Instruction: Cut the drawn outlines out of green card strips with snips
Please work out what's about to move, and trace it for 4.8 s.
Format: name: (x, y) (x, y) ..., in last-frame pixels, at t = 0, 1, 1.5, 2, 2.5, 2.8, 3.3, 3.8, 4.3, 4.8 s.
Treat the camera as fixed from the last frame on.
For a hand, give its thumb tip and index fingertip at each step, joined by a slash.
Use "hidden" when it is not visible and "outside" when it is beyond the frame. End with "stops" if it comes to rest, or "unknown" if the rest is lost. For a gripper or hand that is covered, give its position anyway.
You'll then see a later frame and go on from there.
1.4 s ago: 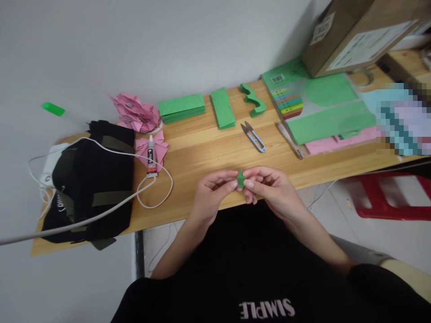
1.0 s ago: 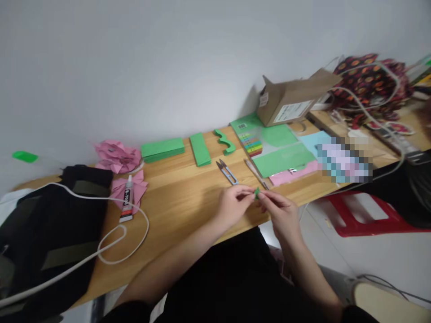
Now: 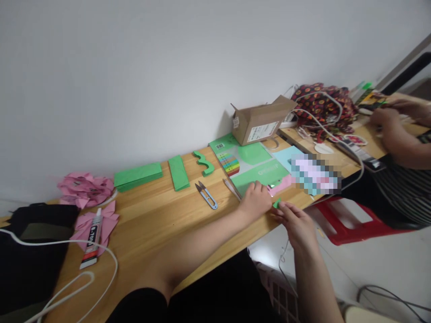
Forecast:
small green paper cutout: (276, 205) (265, 171) (256, 157) hidden hidden hidden hidden hidden hidden hidden
green plastic-wrapped paper pack: (249, 164) (252, 152) (256, 133) (252, 143) (253, 160) (253, 160) (253, 160) (251, 162) (248, 161) (248, 159)
left hand: (266, 198)/(263, 197) (250, 162)/(254, 161) (240, 129)/(243, 130) (250, 148)/(252, 148) (247, 163)/(242, 161) (249, 161)/(242, 150) (248, 158)/(240, 148) unknown
right hand: (278, 202)/(280, 205) (277, 165)/(273, 170) (258, 152)/(260, 152) (284, 139)/(269, 149) (267, 172)/(272, 171) (267, 176)/(273, 174) (283, 170)/(280, 181) (261, 161)/(269, 154) (248, 160)/(253, 153) (208, 163)/(209, 159)

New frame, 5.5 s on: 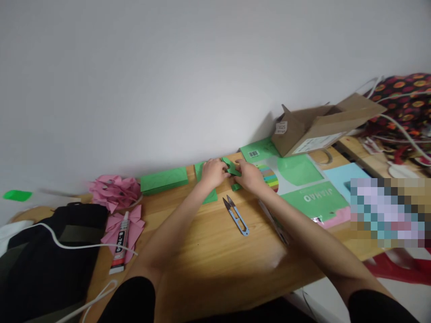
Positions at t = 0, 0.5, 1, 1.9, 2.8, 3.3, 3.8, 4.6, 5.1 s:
green card strip with drawn outline: (208, 193) (208, 193) (208, 193) (208, 193) (208, 193) (208, 193) (208, 193) (201, 187) (200, 215)

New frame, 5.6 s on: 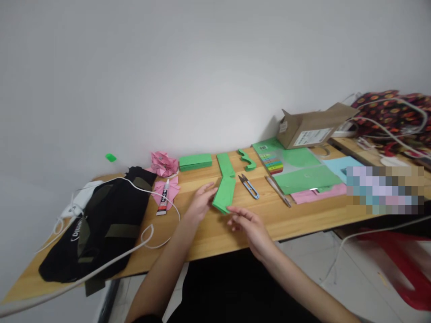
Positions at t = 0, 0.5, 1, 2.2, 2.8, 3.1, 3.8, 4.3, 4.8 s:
green card strip with drawn outline: (224, 193) (223, 199) (219, 181) (215, 165) (216, 164) (217, 166) (218, 156) (213, 153) (213, 150)
left hand: (217, 185)/(216, 181) (232, 205)/(227, 203) (211, 207)/(207, 207) (218, 195)/(216, 207) (219, 188)/(223, 208) (220, 185)/(223, 206) (211, 184)/(215, 207) (199, 182)/(198, 202) (203, 181)/(200, 193)
right hand: (228, 208)/(226, 207) (232, 217)/(237, 227) (244, 206)/(244, 206) (244, 180)/(247, 190) (227, 188)/(230, 205) (231, 192)/(232, 203) (239, 177)/(241, 192) (242, 176)/(249, 193) (241, 174)/(247, 188)

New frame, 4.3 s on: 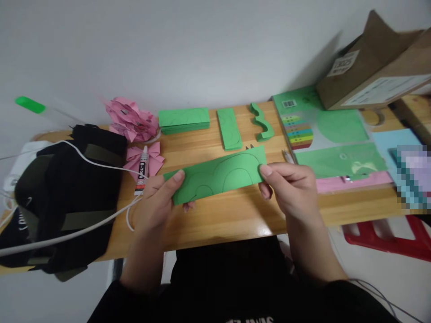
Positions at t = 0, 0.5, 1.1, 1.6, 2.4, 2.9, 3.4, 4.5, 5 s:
green card strip with drawn outline: (216, 175) (220, 169) (243, 168) (233, 172) (223, 163) (218, 164) (217, 164) (207, 153) (204, 152)
left hand: (185, 172)/(184, 199) (192, 172)/(188, 187) (214, 182)/(211, 193) (205, 185)/(202, 199) (201, 174)/(208, 189) (240, 177)/(241, 201) (238, 179)/(240, 203) (214, 158)/(228, 195) (209, 157)/(222, 190)
right hand: (260, 167)/(266, 196) (259, 164)/(265, 187) (227, 160)/(234, 188) (260, 161)/(255, 189) (250, 175)/(254, 194) (248, 179)/(258, 200) (252, 178)/(264, 202) (260, 165)/(258, 172) (237, 153)/(245, 157)

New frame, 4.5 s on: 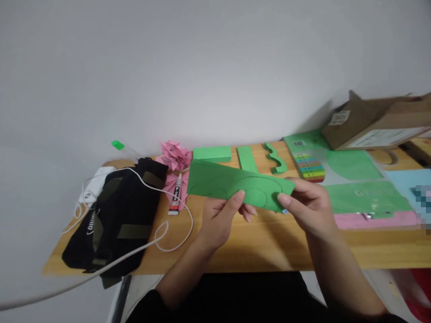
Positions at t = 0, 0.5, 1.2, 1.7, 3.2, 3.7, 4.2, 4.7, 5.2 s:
green card strip with drawn outline: (239, 186) (236, 184) (249, 190) (242, 189) (193, 133) (171, 117) (203, 123) stops
blue-handled snips: (285, 212) (285, 212) (285, 212) (285, 212) (278, 182) (241, 147) (266, 145) (269, 148) (270, 147)
left hand: (245, 190)/(253, 217) (240, 189)/(248, 213) (224, 181)/(229, 201) (255, 195)/(253, 216) (218, 131)/(222, 149) (195, 108)/(209, 136) (228, 116)/(244, 137) (229, 117)/(253, 139) (231, 117)/(252, 140)
right hand: (276, 197)/(275, 201) (259, 187)/(265, 190) (272, 194)/(275, 195) (263, 191)/(268, 196) (273, 185)/(272, 191) (242, 154)/(238, 167) (274, 132)/(257, 161) (280, 129)/(261, 163) (279, 128)/(261, 162)

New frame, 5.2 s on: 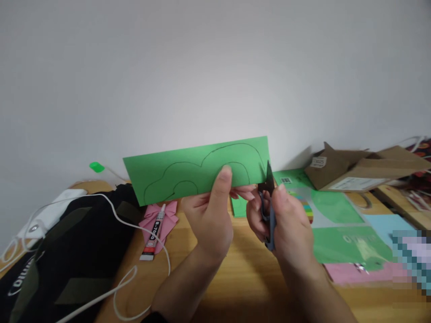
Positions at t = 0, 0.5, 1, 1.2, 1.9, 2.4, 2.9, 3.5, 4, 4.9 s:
green card strip with drawn outline: (199, 170) (199, 171) (201, 170) (200, 170) (202, 169) (201, 170) (202, 170) (202, 171) (202, 171) (210, 169)
left hand: (228, 165)/(249, 190) (229, 165)/(249, 190) (229, 165)/(252, 187) (228, 166)/(253, 186) (228, 165)/(255, 187) (229, 164)/(251, 187) (230, 164)/(251, 187) (230, 165)/(251, 188) (230, 164)/(252, 187) (238, 168)/(262, 187)
right hand: (275, 182)/(256, 212) (275, 182)/(260, 213) (277, 181)/(260, 212) (275, 181)/(260, 212) (275, 181)/(259, 211) (276, 180)/(258, 210) (274, 179)/(260, 211) (275, 178)/(260, 213) (272, 180)/(264, 216) (278, 179)/(267, 212)

